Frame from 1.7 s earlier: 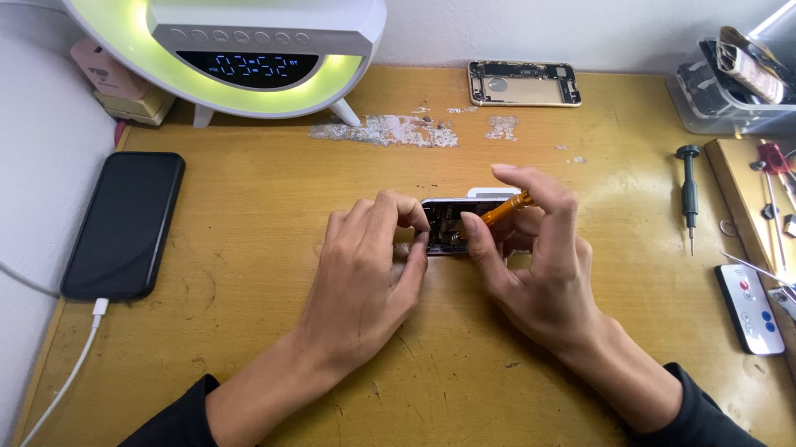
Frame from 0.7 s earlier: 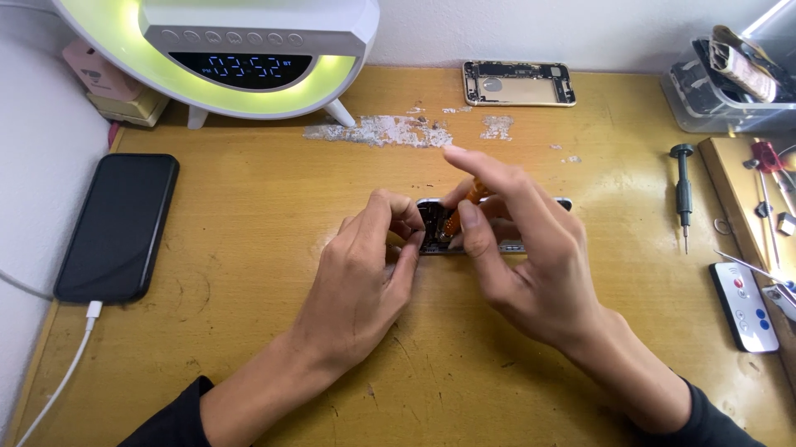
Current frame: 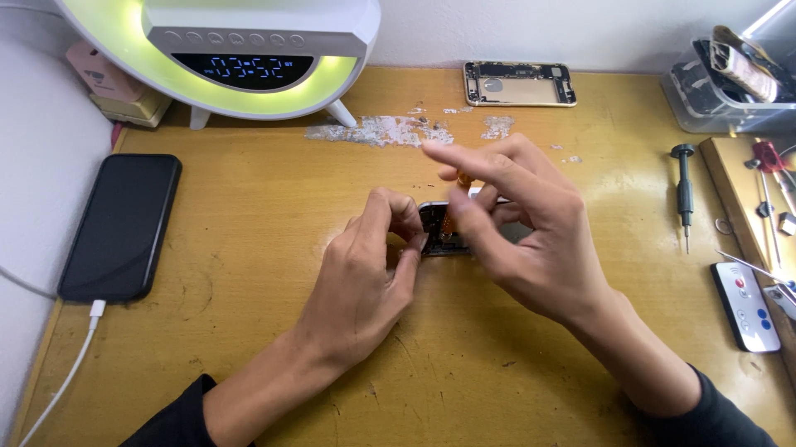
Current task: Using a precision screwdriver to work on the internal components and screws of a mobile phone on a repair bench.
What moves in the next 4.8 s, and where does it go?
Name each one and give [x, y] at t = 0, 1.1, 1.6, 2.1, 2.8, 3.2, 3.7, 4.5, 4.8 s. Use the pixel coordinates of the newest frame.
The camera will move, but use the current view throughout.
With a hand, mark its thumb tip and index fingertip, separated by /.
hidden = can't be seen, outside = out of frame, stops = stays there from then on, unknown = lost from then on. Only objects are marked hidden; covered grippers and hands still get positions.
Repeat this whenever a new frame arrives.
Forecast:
orange precision screwdriver: [455, 209] [612, 150] [549, 173] [670, 125] [507, 214] [491, 199] [502, 173] [442, 190] [416, 205]
opened phone with exposed circuit board: [498, 228] [512, 238] [545, 292] [515, 264] [501, 258] [481, 248] [466, 245] stops
white plastic phone stand: [480, 195] [480, 195] [496, 213] [605, 163] stops
left hand: [412, 246]/[415, 233] [406, 256]/[419, 268] [425, 301]/[443, 310] [441, 271]/[444, 269] [431, 260]/[438, 250] [377, 210]/[385, 201] [369, 211]/[386, 204] [350, 189]/[368, 189] [348, 193]/[368, 195]
right hand: [449, 191]/[434, 148] [644, 99]/[754, 14] [491, 213]/[523, 95] [607, 150]/[671, 50] [466, 303]/[497, 239] [464, 293]/[460, 209] [472, 186]/[488, 219] [411, 209]/[467, 120] [399, 225]/[435, 147]

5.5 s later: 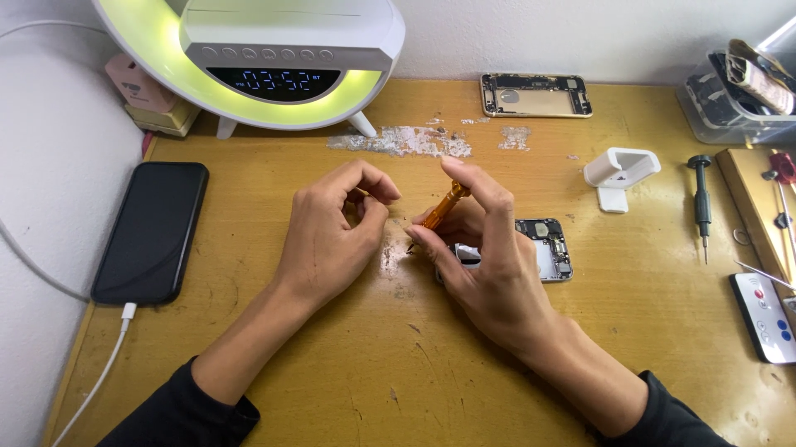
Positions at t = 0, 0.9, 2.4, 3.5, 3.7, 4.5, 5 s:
orange precision screwdriver: [435, 216] [497, 185] [490, 196] [476, 230] [475, 229] [468, 235] [466, 234]
left hand: [374, 201]/[392, 204] [436, 244]/[421, 229] [431, 239]/[426, 230] [454, 297]/[441, 222] [455, 294]/[441, 225] [455, 290]/[445, 222] [454, 293]/[462, 222]
right hand: [416, 238]/[452, 165] [466, 191]/[531, 136] [459, 209]/[525, 145] [453, 240]/[490, 180] [453, 239]/[487, 178] [453, 247]/[459, 193] [461, 244]/[462, 195]

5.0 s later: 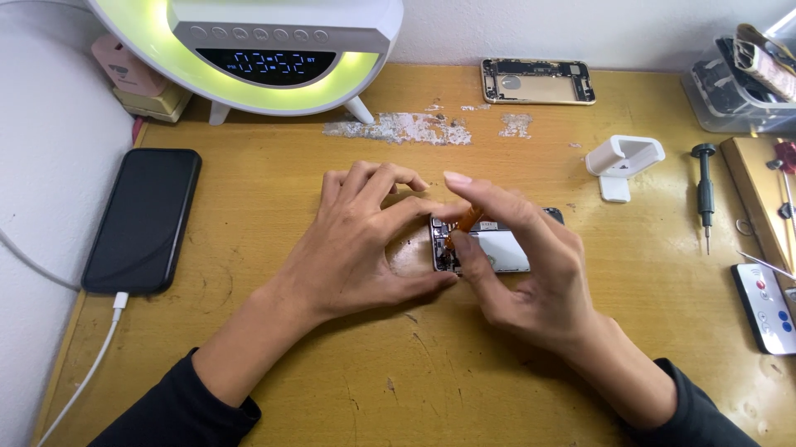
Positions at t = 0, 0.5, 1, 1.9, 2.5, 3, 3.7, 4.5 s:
orange precision screwdriver: [465, 223] [463, 230] [453, 241] [450, 218] [501, 194] [494, 203] [493, 205] [497, 224]
left hand: [452, 284]/[461, 212] [457, 285]/[449, 214] [444, 277]/[437, 211] [446, 278]/[433, 215] [440, 242]/[427, 228] [438, 242]/[428, 231] [436, 242]/[427, 230] [452, 288]/[441, 214]
right hand: [460, 233]/[461, 183] [436, 238]/[453, 197] [428, 251]/[440, 204] [424, 234]/[465, 167] [471, 203]/[531, 135] [461, 215]/[522, 147] [460, 215]/[517, 150] [472, 230]/[516, 172]

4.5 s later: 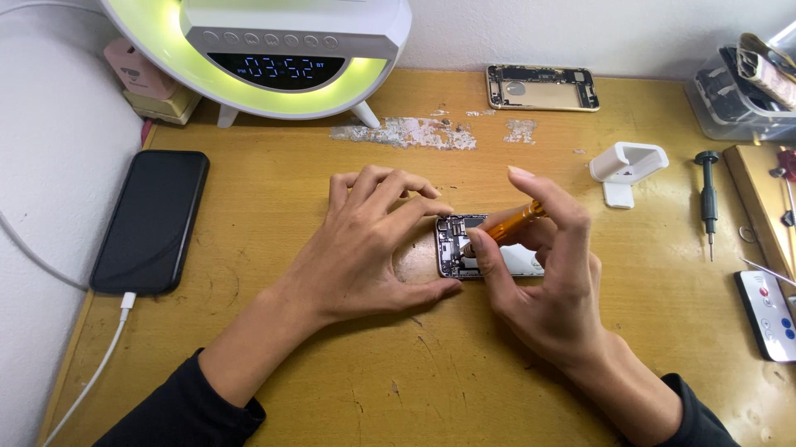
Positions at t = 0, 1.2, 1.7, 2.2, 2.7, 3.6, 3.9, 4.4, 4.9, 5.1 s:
orange precision screwdriver: [502, 228] [484, 237] [487, 231] [476, 238] [461, 228] [505, 206] stops
left hand: [457, 291]/[446, 218] [456, 285]/[455, 215] [457, 287]/[453, 218] [456, 288]/[448, 218] [453, 282]/[444, 226] [440, 249]/[432, 238] [438, 248]/[433, 237] [439, 249]/[429, 244] stops
right hand: [477, 234]/[522, 177] [449, 252]/[469, 206] [469, 247]/[475, 200] [452, 253]/[471, 196] [438, 249]/[472, 199] [467, 221]/[526, 166] stops

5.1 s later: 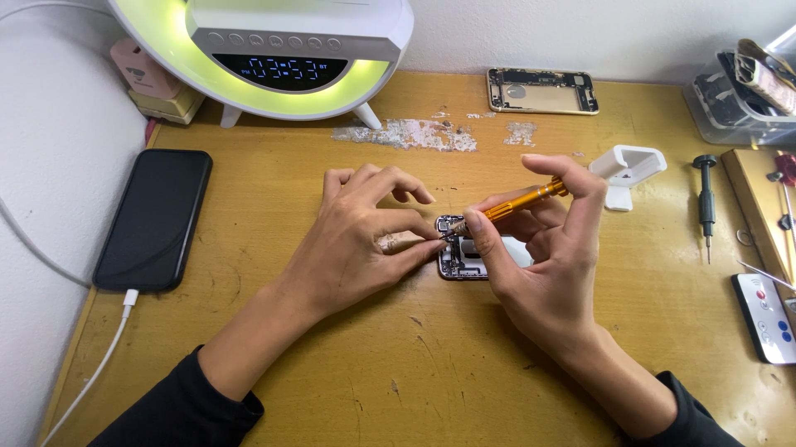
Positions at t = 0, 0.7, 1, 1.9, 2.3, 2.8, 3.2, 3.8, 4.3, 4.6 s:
orange precision screwdriver: [505, 209] [507, 208] [518, 212] [494, 232] [505, 226] [509, 221] stops
left hand: [442, 250]/[429, 243] [445, 249]/[434, 242] [443, 248]/[432, 240] [445, 249]/[428, 243] [446, 262]/[430, 252] [448, 263]/[433, 254] stops
right hand: [471, 218]/[530, 169] [473, 219]/[532, 170] [483, 218]/[543, 163] [468, 240]/[500, 186] [473, 233]/[523, 175] [475, 231]/[532, 175] [475, 230]/[536, 170] [481, 226]/[545, 172] [475, 231]/[535, 182] [473, 230]/[537, 181]

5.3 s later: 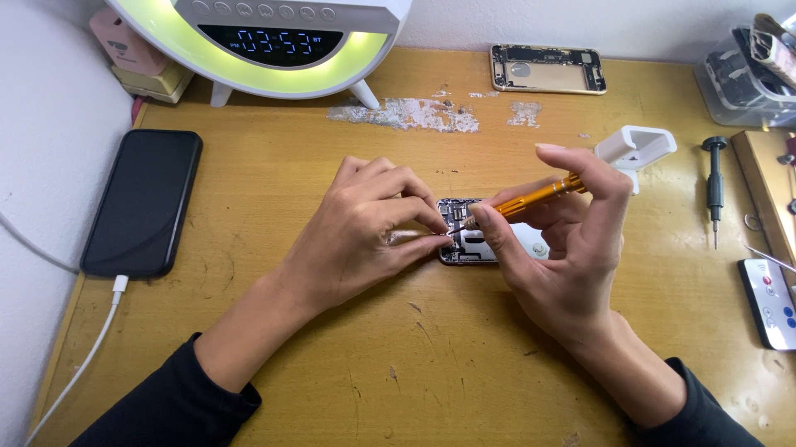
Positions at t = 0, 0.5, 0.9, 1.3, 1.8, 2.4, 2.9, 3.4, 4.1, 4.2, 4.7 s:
orange precision screwdriver: [516, 205] [507, 217] [502, 219] [497, 220] [483, 231] [476, 233] [486, 225] [514, 218] [506, 222] [507, 219] [512, 214]
right hand: [480, 211]/[546, 161] [474, 216]/[520, 169] [470, 220]/[509, 172] [467, 223]/[503, 175] [445, 243]/[467, 195] [460, 243]/[452, 202] [461, 236]/[494, 158] [474, 225]/[545, 160] [467, 234]/[531, 190] [467, 233]/[531, 188] [472, 225]/[534, 184]

